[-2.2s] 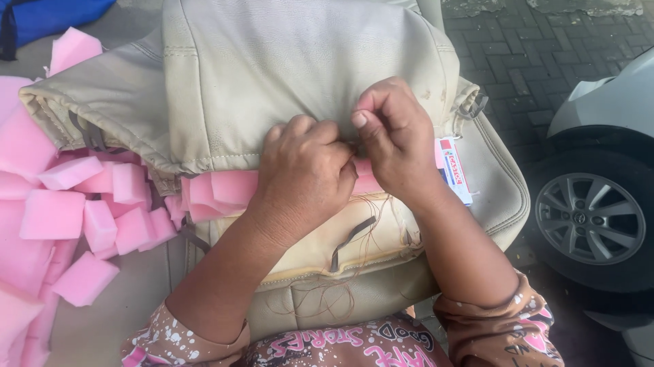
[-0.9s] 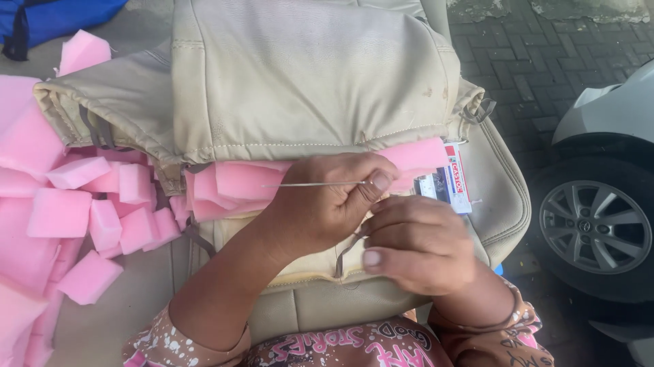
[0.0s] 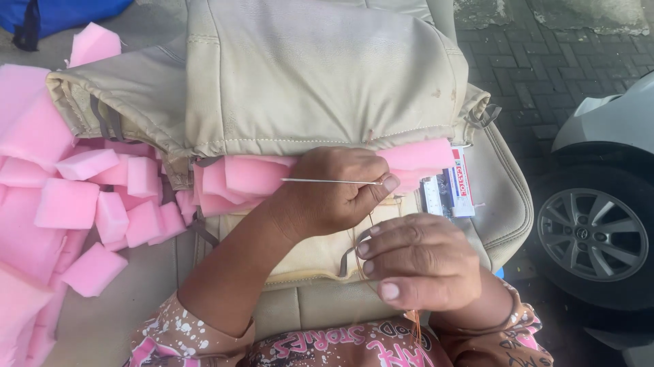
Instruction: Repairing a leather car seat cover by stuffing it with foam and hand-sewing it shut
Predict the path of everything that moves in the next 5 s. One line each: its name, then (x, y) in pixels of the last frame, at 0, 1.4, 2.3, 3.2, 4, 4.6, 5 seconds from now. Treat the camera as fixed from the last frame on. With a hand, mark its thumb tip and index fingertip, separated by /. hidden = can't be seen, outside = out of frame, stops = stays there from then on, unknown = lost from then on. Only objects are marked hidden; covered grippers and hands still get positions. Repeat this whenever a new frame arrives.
long sewing needle with orange thread: (332, 181) (288, 190) (306, 133) (318, 169) (314, 157) (319, 160) (308, 159)
left hand: (390, 177)/(373, 185) (368, 193)/(351, 219) (331, 113)/(365, 118) (376, 154)/(392, 145) (377, 148)/(383, 148) (378, 158)/(406, 150) (370, 155)/(392, 153)
right hand: (391, 294)/(383, 283) (447, 249)/(415, 186) (448, 157)/(438, 168) (436, 151)/(424, 151) (435, 151)/(431, 145) (431, 203)/(393, 152) (450, 257)/(418, 239)

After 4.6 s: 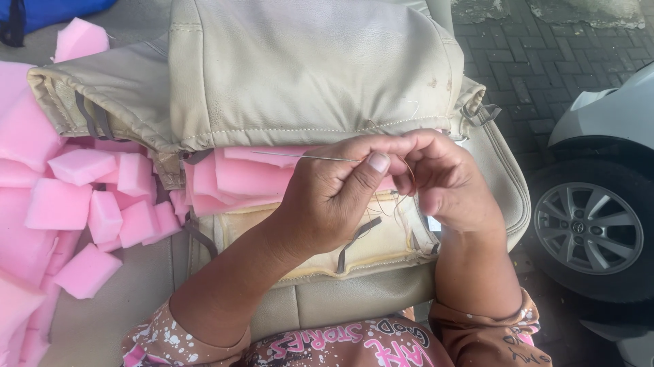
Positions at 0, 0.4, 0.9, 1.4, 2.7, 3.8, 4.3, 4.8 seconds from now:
long sewing needle with orange thread: (319, 157) (307, 156) (290, 134) (378, 182) (425, 141) (386, 148) (381, 117) (380, 120)
left hand: (380, 155)/(408, 146) (372, 152)/(394, 149) (355, 130)/(358, 138) (382, 196)/(378, 196) (347, 123)/(347, 135) (376, 136)/(370, 138) (370, 138)/(367, 137) (373, 141)/(368, 147)
right hand: (434, 200)/(394, 148) (453, 255)/(420, 237) (400, 278)/(387, 259) (384, 199)/(380, 185) (439, 143)/(436, 141) (393, 152)/(391, 151) (392, 157)/(394, 163) (380, 120)/(386, 120)

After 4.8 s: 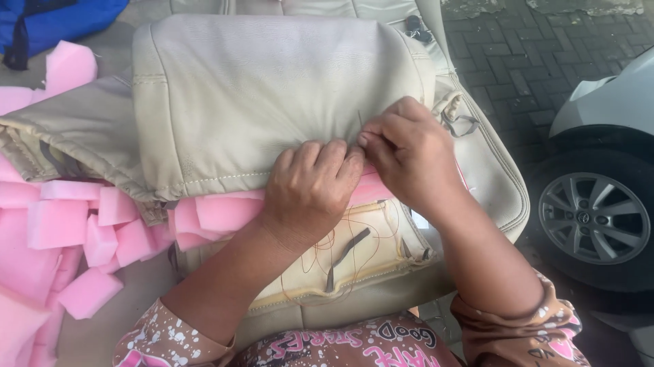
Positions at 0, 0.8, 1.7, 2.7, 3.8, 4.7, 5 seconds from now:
beige leather seat cover: (278, 100) (264, 97) (264, 97) (284, 94) (280, 92) stops
long sewing needle with orange thread: (361, 127) (493, 167) (424, 199) (439, 229) (425, 236) (390, 251) (393, 179)
left hand: (353, 150)/(349, 155) (338, 176)/(350, 169) (362, 207)/(379, 189) (369, 181)/(386, 165) (381, 219)/(393, 221) (350, 254)/(357, 256) (302, 187)/(301, 165)
right hand: (361, 128)/(367, 127) (502, 184)/(510, 163) (472, 211)/(441, 202) (476, 268)/(469, 280) (430, 257)/(423, 227) (409, 276)/(392, 253) (414, 190)/(391, 178)

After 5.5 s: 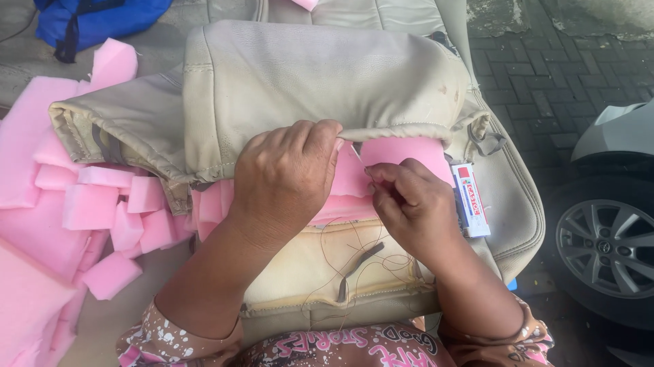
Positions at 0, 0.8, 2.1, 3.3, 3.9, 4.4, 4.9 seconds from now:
long sewing needle with orange thread: (361, 160) (347, 138) (368, 182) (337, 176) (428, 166) (402, 223) (381, 147)
left hand: (336, 137)/(332, 134) (354, 149)/(343, 162) (372, 206)/(367, 201) (446, 306)/(444, 306) (367, 215)/(388, 210) (344, 225)/(372, 204) outside/(436, 348)
right hand: (382, 186)/(372, 176) (371, 164)/(377, 175) (365, 176)/(361, 162) (346, 207)/(343, 189) (438, 193)/(443, 156) (439, 263)/(432, 251) (380, 203)/(377, 175)

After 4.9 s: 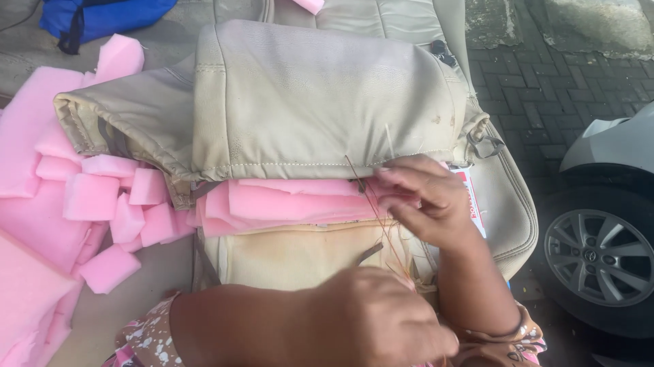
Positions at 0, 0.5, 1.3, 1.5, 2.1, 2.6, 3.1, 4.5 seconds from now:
long sewing needle with orange thread: (390, 146) (431, 254) (367, 197) (392, 195) (369, 189) (379, 159) (363, 127) (487, 278)
left hand: (442, 355)/(441, 340) (348, 177)/(354, 174) (325, 185)/(326, 152) (336, 146)/(333, 154) (330, 136)/(334, 125) (332, 142)/(337, 133) (357, 167)/(352, 160) (378, 174)/(383, 171)
right hand: (385, 201)/(384, 173) (473, 288)/(452, 279) (395, 206)/(397, 204) (397, 190)/(401, 192) (400, 191)/(388, 185) (388, 173)/(383, 165) (388, 155)/(395, 176) (534, 299)/(550, 308)

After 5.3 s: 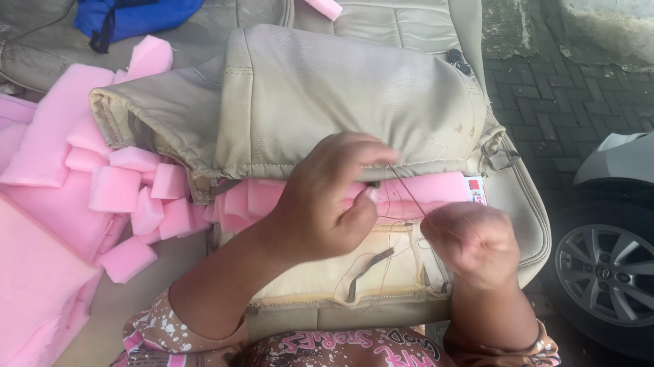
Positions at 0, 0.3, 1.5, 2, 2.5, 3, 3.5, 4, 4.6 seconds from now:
beige leather seat cover: (345, 104) (345, 104) (345, 104) (345, 104) (339, 91) stops
long sewing needle with orange thread: (429, 222) (438, 181) (368, 264) (460, 192) (428, 165) (426, 137) (413, 122) (411, 118) (417, 111)
left hand: (370, 199)/(399, 168) (434, 277)/(438, 265) (378, 363)/(363, 366) (382, 215)/(387, 218) (408, 131)/(408, 146) (414, 141)/(410, 151) (405, 149)/(401, 149) (403, 143)/(397, 145) (398, 150)/(394, 159)
right hand: (451, 250)/(455, 258) (437, 196)/(435, 169) (376, 253)/(371, 259) (480, 195)/(463, 194) (436, 189)/(431, 181) (431, 164)/(427, 165) (426, 149)/(429, 162) (442, 141)/(444, 133) (424, 104)/(423, 113)

